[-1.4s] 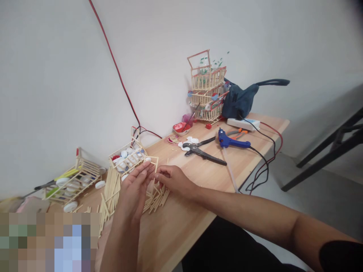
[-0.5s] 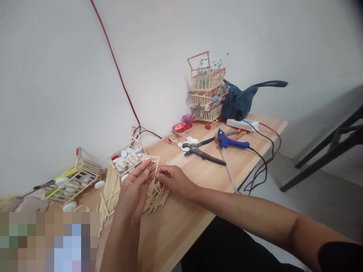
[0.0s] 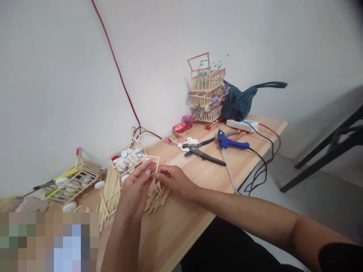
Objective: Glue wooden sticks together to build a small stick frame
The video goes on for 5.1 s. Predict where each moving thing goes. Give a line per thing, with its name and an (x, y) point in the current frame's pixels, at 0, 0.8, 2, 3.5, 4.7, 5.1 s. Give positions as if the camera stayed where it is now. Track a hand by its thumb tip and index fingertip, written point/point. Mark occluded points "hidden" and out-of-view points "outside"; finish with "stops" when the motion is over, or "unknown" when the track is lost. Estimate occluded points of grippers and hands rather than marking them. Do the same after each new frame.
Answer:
small rectangular wooden stick frame: (150, 173) (148, 174) (150, 177) (148, 165) (143, 166) (144, 167)
left hand: (154, 170)/(152, 161) (135, 168)/(136, 168) (142, 176)/(144, 173) unknown
right hand: (155, 176)/(157, 182) (156, 174)/(156, 180) (155, 171)/(157, 170) (160, 156)/(162, 159) (157, 159)/(159, 162) (157, 160)/(161, 164)

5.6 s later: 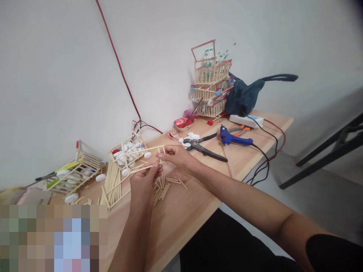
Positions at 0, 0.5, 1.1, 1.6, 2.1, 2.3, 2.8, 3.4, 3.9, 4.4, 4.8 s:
small rectangular wooden stick frame: (146, 161) (146, 161) (146, 161) (147, 160) (147, 160) (151, 153) (151, 164) (149, 165) (150, 167) (152, 168) (150, 171)
left hand: (161, 163)/(158, 162) (160, 163)/(158, 163) (161, 164)/(159, 164) (161, 164)/(159, 164) (162, 164)/(159, 164) (162, 171)/(158, 164) (136, 161)/(135, 160) (138, 164)/(136, 165) stops
right hand: (157, 156)/(159, 159) (157, 156)/(160, 158) (158, 157)/(160, 160) (158, 158)/(162, 161) (160, 157)/(164, 161) (162, 152)/(165, 157) (162, 158)/(166, 162) (166, 147)/(165, 147) (181, 159)/(177, 162) (171, 154)/(169, 158) (167, 160)/(164, 163)

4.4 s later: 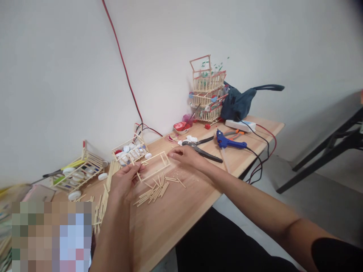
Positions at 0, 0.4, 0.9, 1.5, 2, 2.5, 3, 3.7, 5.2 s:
small rectangular wooden stick frame: (153, 167) (150, 169) (153, 164) (149, 168) (148, 169) (150, 163) (151, 157) stops
left hand: (142, 164)/(140, 165) (140, 162)/(138, 163) (152, 163)/(153, 163) (158, 166)/(161, 166) (158, 167)/(160, 172) (154, 163)/(156, 166) (161, 162)/(158, 164) (162, 164)/(158, 165) (165, 167)/(163, 175)
right hand: (170, 154)/(169, 158) (166, 160)/(164, 163) (167, 155)/(165, 159) (161, 159)/(162, 164) (160, 161)/(160, 165) (163, 156)/(163, 162) (166, 151)/(165, 156) (162, 158)/(161, 162) (162, 159)/(164, 160)

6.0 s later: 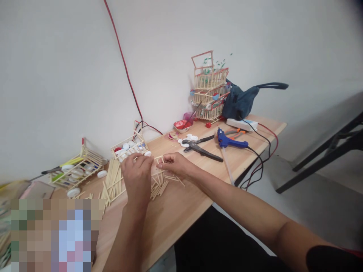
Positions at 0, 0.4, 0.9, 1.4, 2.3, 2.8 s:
left hand: (153, 161)/(155, 158) (152, 161)/(155, 159) (152, 161)/(153, 160) (153, 161)/(153, 160) (126, 156)/(124, 150) (141, 159)/(140, 164)
right hand: (157, 168)/(162, 168) (156, 168)/(161, 168) (156, 169)/(161, 168) (156, 168)/(159, 168) (160, 161)/(163, 163) (161, 160)/(165, 163)

